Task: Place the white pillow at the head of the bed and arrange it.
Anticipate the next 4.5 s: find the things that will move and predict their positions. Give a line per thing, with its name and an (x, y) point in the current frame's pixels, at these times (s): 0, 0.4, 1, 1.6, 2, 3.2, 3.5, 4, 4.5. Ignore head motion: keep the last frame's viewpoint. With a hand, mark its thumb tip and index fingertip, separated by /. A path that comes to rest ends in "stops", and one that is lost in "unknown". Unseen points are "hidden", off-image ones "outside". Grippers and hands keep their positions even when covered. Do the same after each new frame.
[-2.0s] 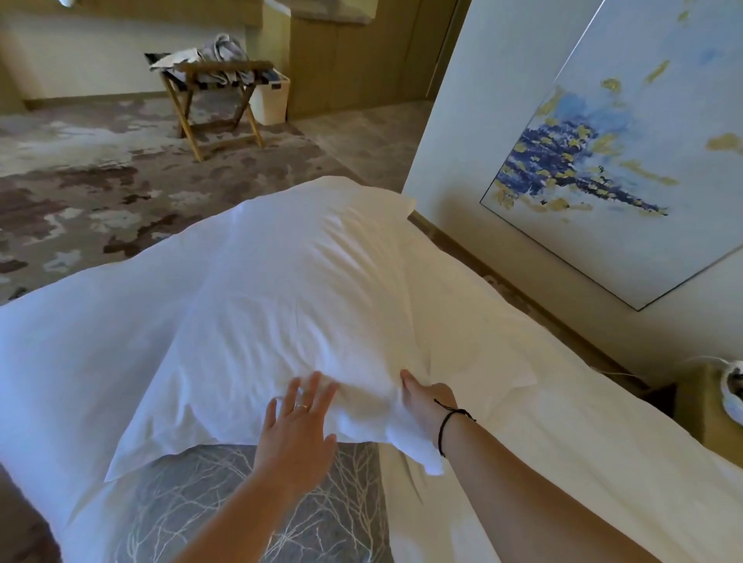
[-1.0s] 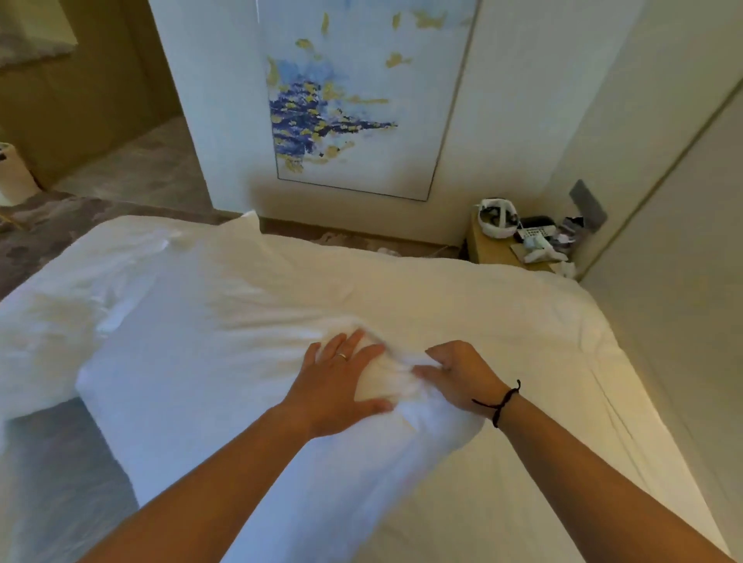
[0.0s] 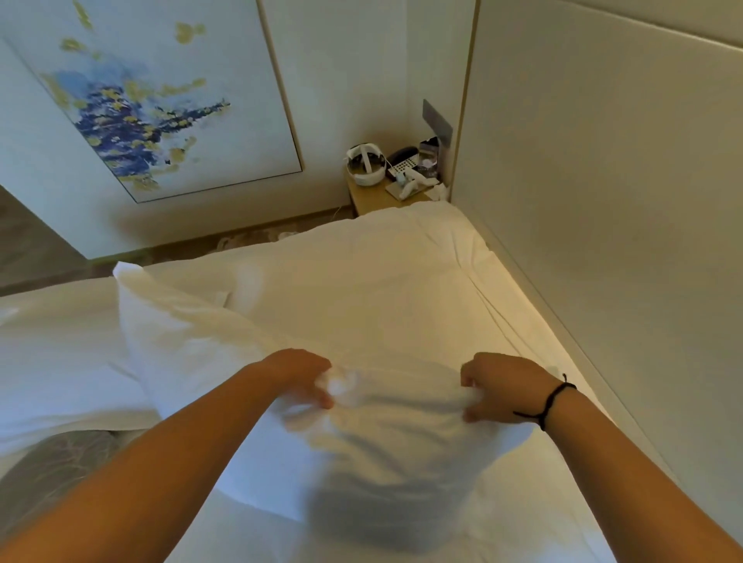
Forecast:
large white pillow: (337, 430) (291, 444) (304, 437) (416, 351) (567, 349) (555, 323) stops
left hand: (335, 403)/(329, 372) (299, 402)/(287, 407) (265, 373)/(263, 375) (400, 205)/(401, 213) (571, 314)/(548, 276) (204, 424)/(209, 441) (78, 495)/(89, 498) (102, 481)/(81, 475) (109, 480)/(85, 473)
right hand: (460, 416)/(462, 389) (306, 428)/(342, 412) (347, 416)/(368, 417) (511, 288)/(516, 312) (638, 320)/(645, 310) (274, 409)/(272, 402) (184, 432)/(183, 415) (158, 423)/(138, 397) (164, 393)/(164, 397)

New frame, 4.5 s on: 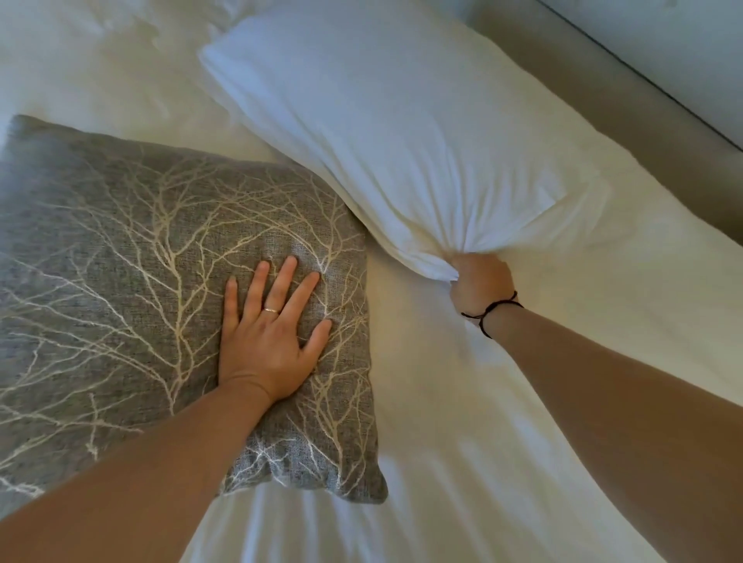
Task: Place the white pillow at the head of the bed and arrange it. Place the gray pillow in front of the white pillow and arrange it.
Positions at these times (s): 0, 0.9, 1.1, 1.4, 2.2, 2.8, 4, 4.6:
smaller white pillow: (401, 133) outside outside outside outside outside outside outside
gray branch-patterned cushion: (174, 313) (174, 313) (174, 313) (174, 313) (174, 313) (174, 313) (174, 313) (156, 329)
left hand: (323, 318)/(308, 271) outside outside outside unknown

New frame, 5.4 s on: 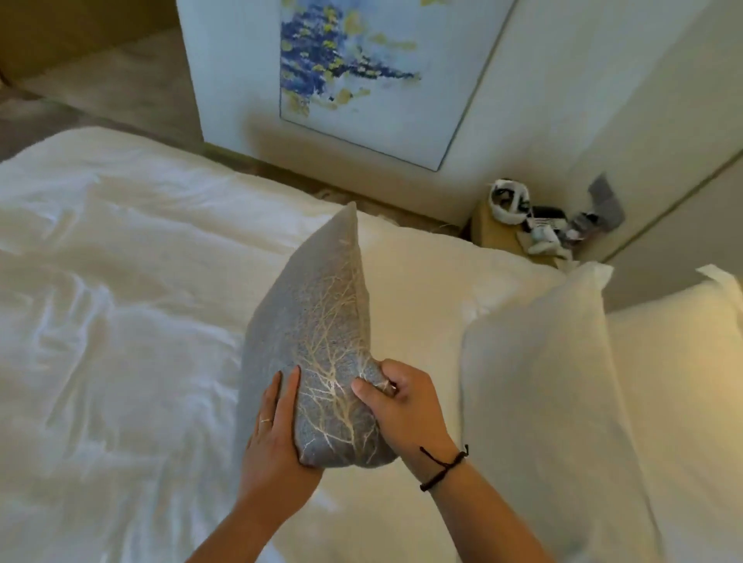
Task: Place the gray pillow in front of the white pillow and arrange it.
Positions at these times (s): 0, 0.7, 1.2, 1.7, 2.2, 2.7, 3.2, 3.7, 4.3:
large white pillow: (685, 406) (685, 406) (685, 406) (685, 406) (685, 406) (685, 406) outside outside outside
smaller white pillow: (546, 418) (546, 418) (546, 438) (582, 475) (611, 468) (634, 462) stops
gray branch-patterned cushion: (311, 348) (535, 394) (559, 405) (546, 408) (541, 409) (642, 342) stops
left hand: (329, 451)/(289, 370) (636, 515)/(572, 435) (685, 541)/(666, 478) (657, 558)/(657, 529) outside/(672, 539) outside outside outside outside/(741, 425)
right hand: (353, 384)/(379, 404) (622, 480)/(638, 506) outside outside outside outside outside outside outside

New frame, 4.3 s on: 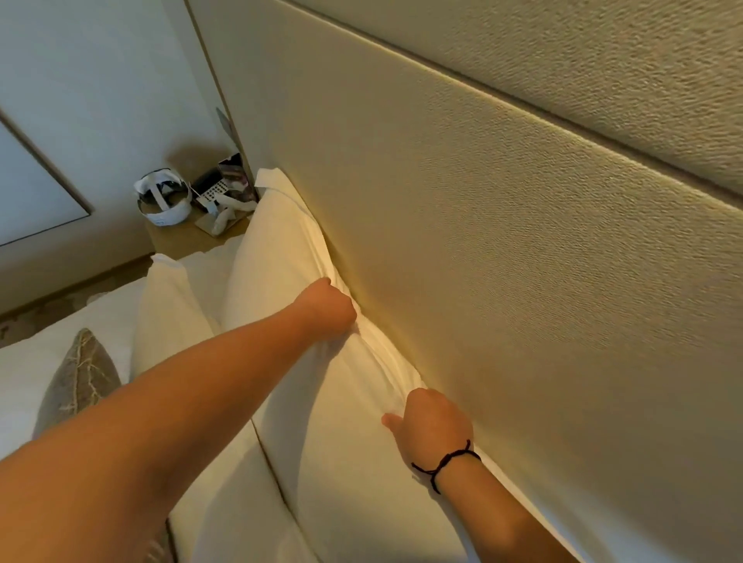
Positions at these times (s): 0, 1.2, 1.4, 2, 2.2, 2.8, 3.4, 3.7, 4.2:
large white pillow: (342, 400) (358, 452) (363, 457) (379, 471) (362, 447) (316, 362) (295, 308) (287, 291) (283, 280)
left hand: (339, 331)/(339, 325) (438, 408)/(432, 395) (450, 378)/(447, 370) (452, 375)/(449, 378) (417, 357)/(415, 352) (349, 283)/(347, 280) (294, 217)/(298, 207) (267, 168)/(272, 152) (238, 142)/(245, 147)
right hand: (384, 408)/(410, 426) (485, 477)/(488, 444) (538, 538)/(542, 511) outside (562, 507)/(549, 531) (357, 309)/(357, 317) (338, 267)/(337, 275) (335, 264)/(333, 273) (343, 267)/(338, 275)

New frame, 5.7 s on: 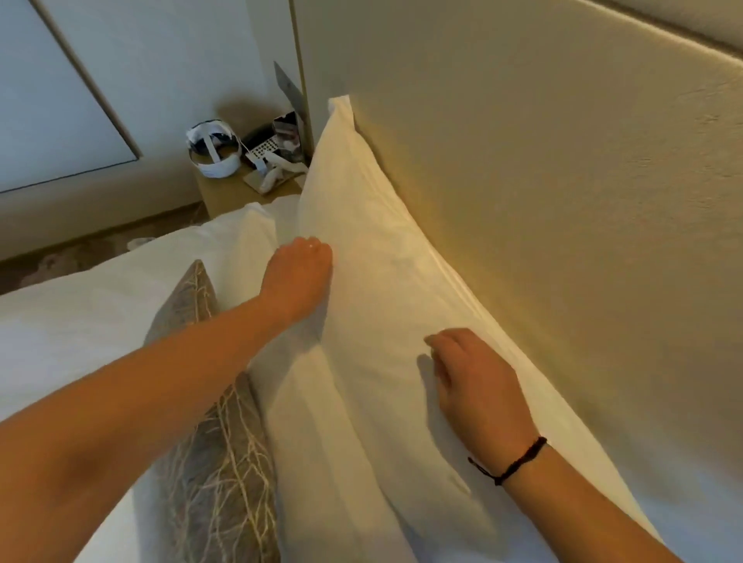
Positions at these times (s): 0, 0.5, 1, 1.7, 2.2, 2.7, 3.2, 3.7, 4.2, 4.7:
smaller white pillow: (308, 406) (293, 421) (281, 441) (286, 515) (306, 491) (293, 462) (279, 414) (264, 359) (267, 346) (270, 358)
left hand: (318, 271)/(320, 268) (279, 360)/(285, 359) (263, 371)/(274, 359) (326, 392)/(321, 390) (331, 373)/(326, 375) (327, 372)/(325, 371) (276, 320)/(277, 316) (224, 229)/(224, 223) (236, 189)/(237, 186) (248, 245)/(244, 221)
right hand: (429, 358)/(425, 341) (315, 452)/(330, 466) (289, 488)/(320, 497) outside (444, 561)/outside (327, 411)/(325, 401) (301, 354)/(291, 347) (321, 354)/(303, 353) (319, 346)/(307, 345) (308, 359)/(301, 372)

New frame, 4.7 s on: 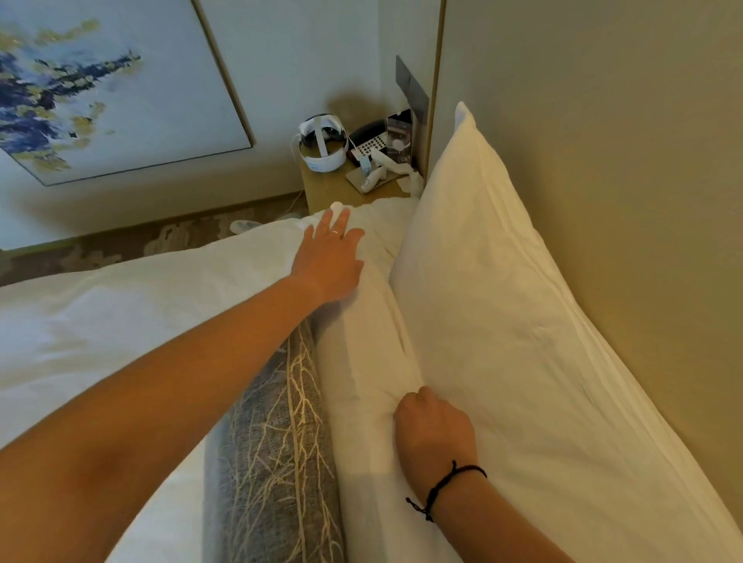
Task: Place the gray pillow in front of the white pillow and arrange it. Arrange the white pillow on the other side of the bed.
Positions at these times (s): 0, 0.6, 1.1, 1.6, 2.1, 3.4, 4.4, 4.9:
smaller white pillow: (371, 395) (428, 411) (428, 411) (428, 411) (430, 540) outside hidden hidden
gray branch-patterned cushion: (276, 453) (289, 472) (331, 452) (322, 462) (294, 507) outside hidden hidden
left hand: (363, 258)/(361, 229) (208, 480)/(205, 458) (270, 446)/(294, 422) (277, 473)/(268, 433) outside/(298, 519) outside unknown
right hand: (418, 410)/(410, 427) (197, 559)/(246, 435) (320, 518)/(310, 450) (319, 536)/(327, 453) outside outside unknown

